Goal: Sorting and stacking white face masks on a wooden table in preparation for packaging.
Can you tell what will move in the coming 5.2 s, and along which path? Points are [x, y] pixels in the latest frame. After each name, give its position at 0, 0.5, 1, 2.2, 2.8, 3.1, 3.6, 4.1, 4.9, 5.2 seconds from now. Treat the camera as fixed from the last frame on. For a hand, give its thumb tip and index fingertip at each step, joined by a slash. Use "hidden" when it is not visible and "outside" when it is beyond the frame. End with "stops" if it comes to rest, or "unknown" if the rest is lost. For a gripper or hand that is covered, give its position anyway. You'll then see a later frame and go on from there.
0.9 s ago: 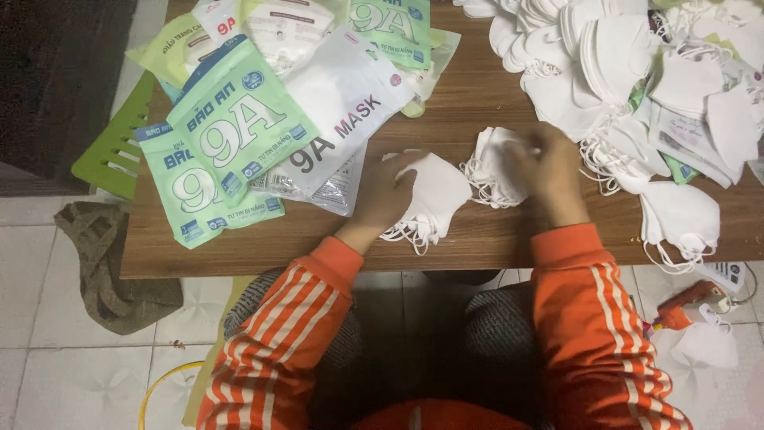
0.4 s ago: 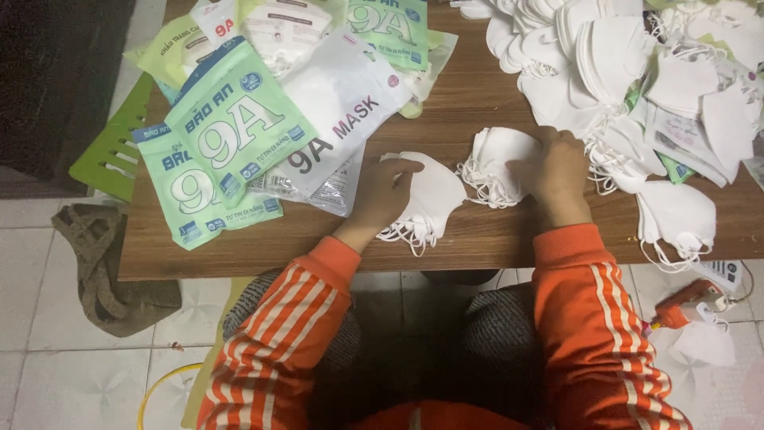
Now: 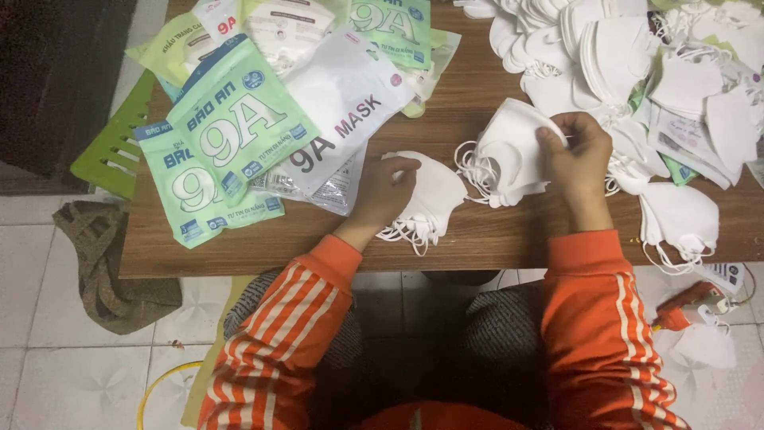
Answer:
white folded face mask: [516, 146] [454, 188] [436, 186] [446, 180] [463, 172] [472, 169] [434, 183] stops
left hand: [410, 167]/[419, 160] [424, 152]/[431, 166] [403, 160]/[406, 161] [416, 147]/[422, 149] [403, 145]/[403, 148] [397, 147]/[405, 153] [407, 168]/[400, 132] [402, 172]/[418, 167] [403, 171]/[418, 165] [413, 158]/[411, 168]
right hand: [544, 129]/[551, 122] [464, 163]/[466, 155] [461, 182]/[471, 167] [483, 172]/[488, 164] [504, 163]/[504, 150] [498, 160]/[496, 149] [504, 156]/[503, 144] [504, 172]/[531, 144] [525, 161]/[529, 148] [528, 136]/[534, 133]

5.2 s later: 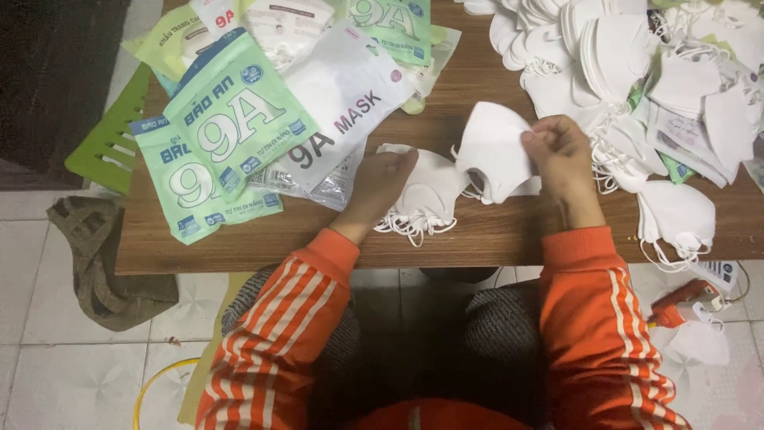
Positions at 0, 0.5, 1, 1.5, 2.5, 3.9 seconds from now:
stack of white face masks: [423, 196] [422, 197] [419, 196] [422, 194] [420, 184] [606, 131]
white folded face mask: [497, 147] [433, 183] [429, 182] [431, 180] [424, 174] hidden
white folded face mask: hidden [490, 164] [497, 164] [495, 164] [497, 143] [621, 123]
left hand: [412, 155]/[410, 164] [407, 163]/[394, 160] [408, 160]/[396, 156] [404, 158]/[403, 155] [398, 148]/[404, 159] [386, 137]/[384, 118]
right hand: [527, 134]/[533, 130] [500, 152]/[502, 143] [521, 169]/[532, 155] [518, 171]/[526, 157] [513, 139]/[519, 134] [599, 154]/[606, 126]

